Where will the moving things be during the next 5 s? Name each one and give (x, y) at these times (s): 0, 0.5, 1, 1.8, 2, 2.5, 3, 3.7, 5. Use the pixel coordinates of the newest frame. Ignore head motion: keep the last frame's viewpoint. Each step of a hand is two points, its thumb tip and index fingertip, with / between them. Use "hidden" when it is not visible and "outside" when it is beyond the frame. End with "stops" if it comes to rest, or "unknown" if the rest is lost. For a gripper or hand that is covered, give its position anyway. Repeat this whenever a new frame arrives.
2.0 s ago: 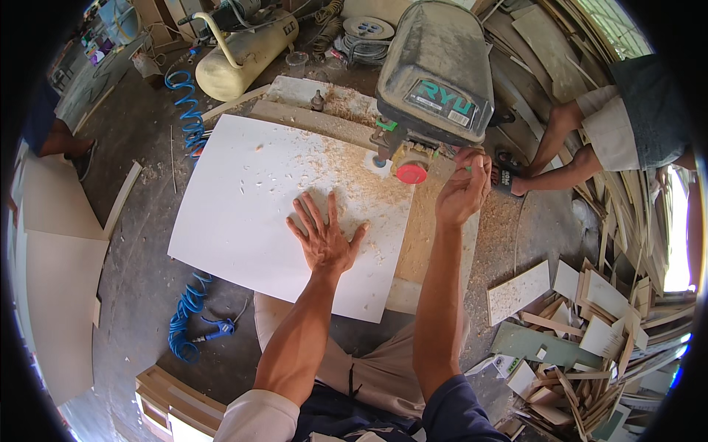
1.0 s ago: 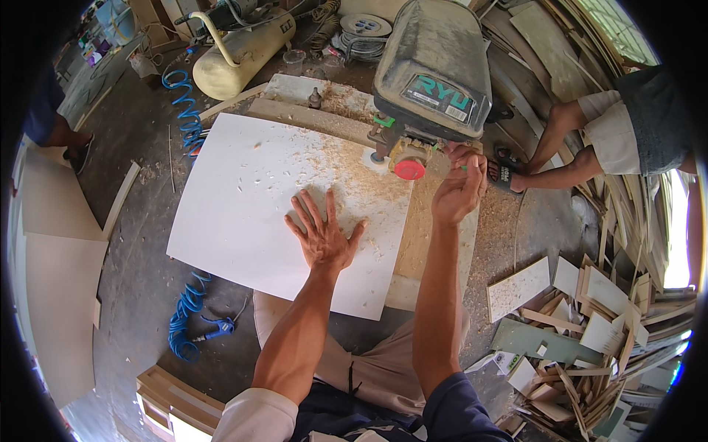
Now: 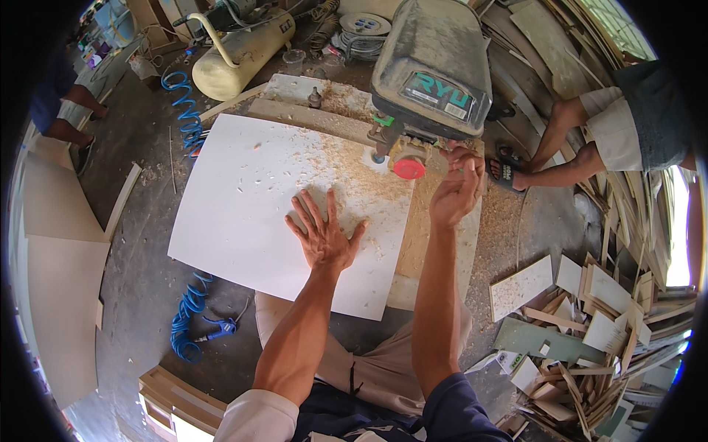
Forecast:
drill press feed handle with green knobs: (459, 161) (443, 154) (460, 150) (451, 146) (451, 146) (450, 147) (451, 148) (454, 148) (470, 139)
right hand: (472, 165)/(459, 164) (488, 87)/(488, 89) (485, 118)/(476, 118) (448, 147)/(443, 145) (449, 150)/(443, 146) (450, 149)/(443, 145) (450, 145)/(444, 145) (452, 145)/(444, 146) (477, 106)/(468, 110)

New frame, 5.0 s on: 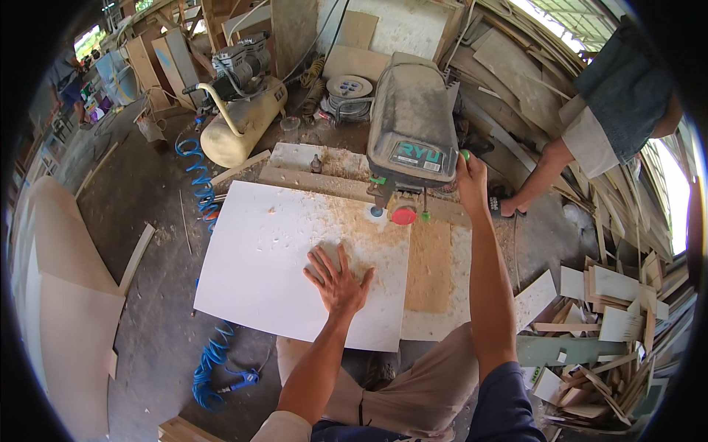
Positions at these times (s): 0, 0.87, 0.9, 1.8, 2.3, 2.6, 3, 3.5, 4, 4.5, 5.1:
white laminated board: hidden (303, 268) (308, 268) (346, 296) (373, 292) (388, 290) (406, 283) (406, 279) (399, 275) (391, 277) (399, 276)
drill press feed handle with green knobs: (451, 182) (434, 201) (439, 200) (445, 209) (461, 218) (452, 213) (450, 206) (463, 205) (465, 208) stops
right hand: (453, 153)/(446, 157) (424, 188)/(417, 179) (426, 189)/(420, 179) (427, 193)/(424, 187) (437, 201)/(440, 186) (432, 200)/(431, 191) (432, 197)/(424, 198) (443, 199)/(438, 191) (449, 190)/(446, 196) (444, 195)/(439, 198) (446, 197)/(446, 185)

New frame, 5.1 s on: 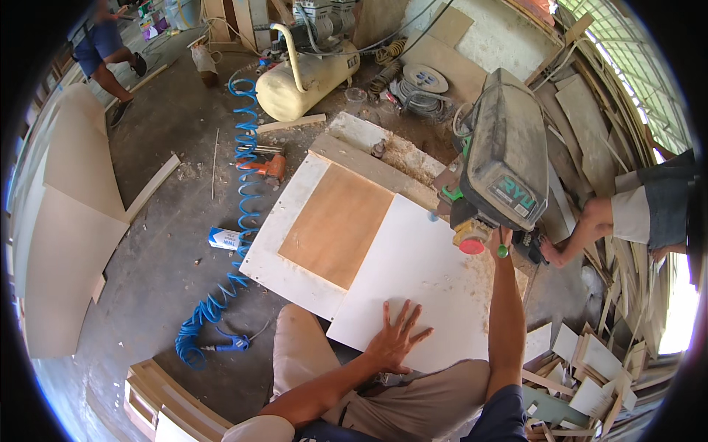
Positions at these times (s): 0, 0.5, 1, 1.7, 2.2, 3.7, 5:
drill press feed handle with green knobs: (501, 243) (529, 222) (495, 238) (524, 229) stops
left hand: (414, 373)/(432, 329) (420, 325)/(401, 273) (424, 315)/(397, 263) (426, 313)/(398, 261) unknown
right hand: (489, 221)/(492, 210) (537, 189)/(525, 170) (549, 158)/(532, 157) (548, 178)/(537, 172) (547, 180)/(535, 174) (545, 182)/(535, 175) (548, 184)/(539, 179)

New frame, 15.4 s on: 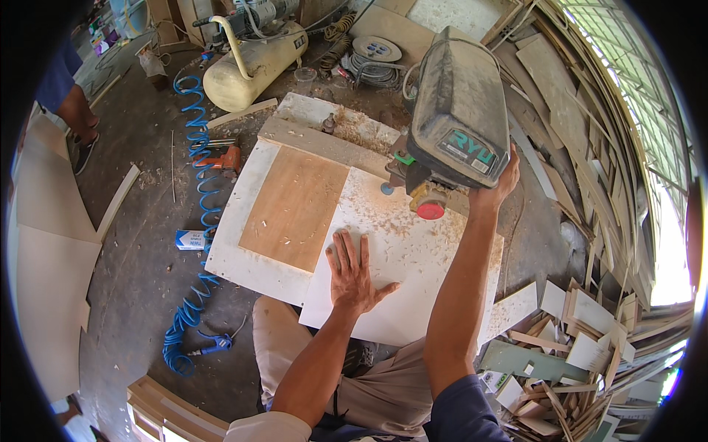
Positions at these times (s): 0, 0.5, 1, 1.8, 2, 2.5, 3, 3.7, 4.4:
right hand: (514, 149)/(500, 138) (512, 148)/(499, 140) (513, 149)/(499, 141) (513, 151)/(500, 143) (513, 151)/(499, 143) (513, 151)/(499, 142) (516, 153)/(499, 154) stops

